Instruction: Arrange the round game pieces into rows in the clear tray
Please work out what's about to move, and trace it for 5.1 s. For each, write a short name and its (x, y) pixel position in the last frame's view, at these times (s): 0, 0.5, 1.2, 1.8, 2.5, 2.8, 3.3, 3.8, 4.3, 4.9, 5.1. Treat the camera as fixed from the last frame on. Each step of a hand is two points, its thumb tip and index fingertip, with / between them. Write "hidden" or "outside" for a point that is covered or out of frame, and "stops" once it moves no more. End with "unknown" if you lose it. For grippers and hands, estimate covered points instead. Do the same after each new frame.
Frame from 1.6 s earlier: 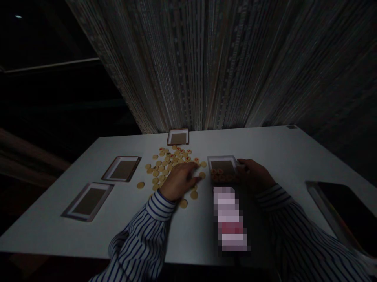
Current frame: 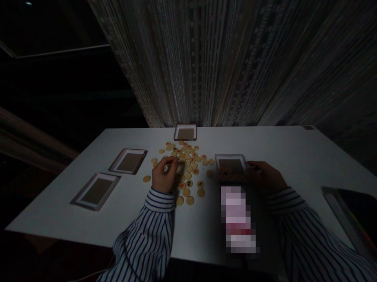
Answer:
round wooden game piece with red character: (211, 161) (211, 161) (211, 161) (211, 161) (211, 159) (211, 158) (211, 156) (204, 151) (203, 150) (199, 156) hidden
left hand: (176, 161)/(176, 160) (171, 159)/(171, 158) (151, 148)/(148, 145) (173, 136)/(172, 130) (185, 154)/(188, 145) (185, 155)/(188, 145) (190, 155)/(193, 150) (202, 158)/(201, 148) (205, 156)/(202, 148) (200, 161)/(201, 158) (201, 162)/(201, 164)
right hand: (250, 169)/(246, 163) (250, 168)/(246, 163) (254, 158)/(249, 154) (223, 148)/(220, 148) (211, 161)/(213, 163) (212, 161)/(213, 163) (211, 155)/(210, 155) (204, 151)/(207, 151) (203, 149)/(206, 150) (208, 149)/(209, 151) (210, 150)/(210, 152)

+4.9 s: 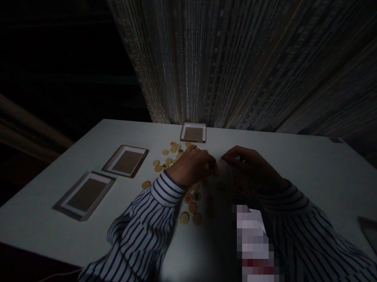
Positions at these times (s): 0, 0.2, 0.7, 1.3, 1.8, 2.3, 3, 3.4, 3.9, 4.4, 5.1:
round wooden game piece with red character: (211, 165) hidden hidden hidden hidden hidden (214, 166) (216, 164) (218, 161) (221, 158) (223, 157)
left hand: (213, 172)/(214, 168) (214, 173)/(213, 174) (215, 175)/(214, 170) (214, 176)/(213, 167) (216, 175)/(214, 169) (208, 171)/(207, 165) (208, 168)/(210, 163) (211, 167)/(211, 161) (217, 167)/(215, 157) (220, 165)/(219, 155) (222, 161)/(221, 157)
right hand: (225, 158)/(225, 161) (226, 160)/(226, 162) (226, 165)/(224, 163) (224, 168)/(222, 167) (222, 171)/(220, 171) (219, 173)/(218, 172) (221, 172)/(219, 172) (222, 167)/(221, 169) (223, 163)/(219, 162) (223, 158)/(220, 161) (224, 157)/(221, 160)

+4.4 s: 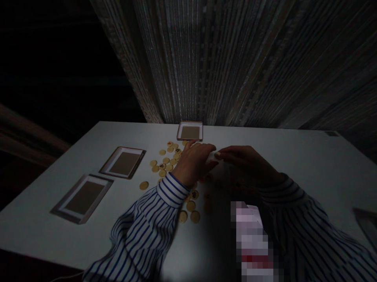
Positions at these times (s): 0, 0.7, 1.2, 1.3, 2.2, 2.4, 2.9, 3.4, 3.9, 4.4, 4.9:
round wooden game piece with red character: (217, 155) (218, 155) (218, 154) (218, 154) (218, 154) (217, 154) (217, 155) (215, 156) (217, 155) (221, 156) (228, 160)
left hand: (216, 163)/(215, 152) (218, 158)/(216, 155) (218, 159)/(217, 151) (218, 158)/(217, 151) (220, 155)/(220, 153) (220, 155)/(219, 153) (220, 155)/(218, 154) (219, 156)/(217, 155) (220, 156)/(218, 155) (222, 156)/(222, 154) (226, 158)/(229, 156)
right hand: (218, 156)/(215, 159) (219, 155)/(216, 158) (220, 155)/(220, 154) (221, 154)/(221, 153) (223, 155)/(222, 155) (222, 157)/(222, 155) (223, 157)/(219, 157) (223, 158)/(218, 158) (225, 159)/(219, 159) (226, 160)/(221, 160) (233, 162)/(227, 162)

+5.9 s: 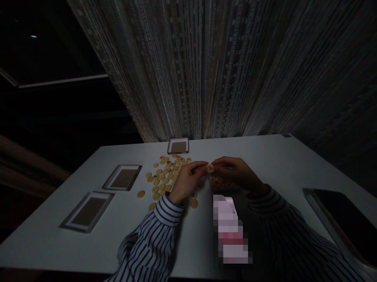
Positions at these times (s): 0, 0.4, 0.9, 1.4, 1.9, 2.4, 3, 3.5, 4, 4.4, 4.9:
round wooden game piece with red character: (210, 168) (213, 170) (216, 171) (216, 174) (216, 177) hidden hidden hidden hidden hidden hidden
left hand: (207, 168)/(209, 164) (211, 169)/(213, 167) (214, 172)/(215, 170) (215, 174)/(218, 172) (215, 175)/(219, 174) (209, 180)/(212, 176) (215, 188)/(216, 182) stops
right hand: (212, 168)/(211, 167) (216, 170)/(213, 168) (218, 174)/(213, 172) (220, 177)/(214, 175) (220, 179)/(214, 174) (226, 177)/(222, 176) (228, 178)/(226, 174) stops

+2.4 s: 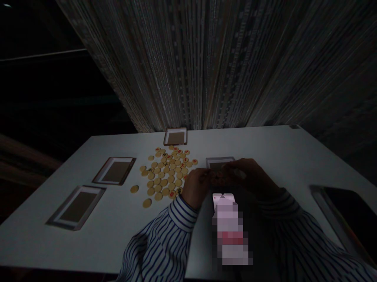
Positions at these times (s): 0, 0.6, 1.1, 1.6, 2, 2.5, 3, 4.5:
left hand: (208, 175)/(211, 171) (215, 184)/(216, 177) stops

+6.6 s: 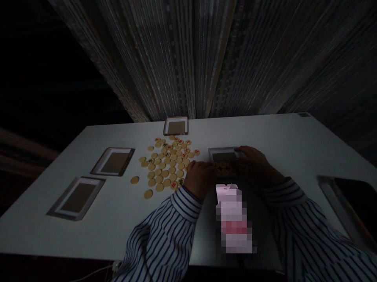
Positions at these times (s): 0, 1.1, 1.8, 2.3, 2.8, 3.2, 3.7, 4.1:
left hand: (217, 174)/(218, 168) (214, 175)/(216, 169) (210, 170)/(212, 162) (186, 166)/(188, 166) (160, 176)/(164, 176) (165, 181)/(168, 180) (165, 180)/(165, 176) (165, 181)/(164, 176)
right hand: (235, 165)/(231, 162) (242, 159)/(235, 153) (245, 153)/(240, 147) (257, 154)/(250, 151) (239, 169)/(234, 168) (231, 175)/(227, 172) (227, 183)/(223, 183) (230, 177)/(227, 175)

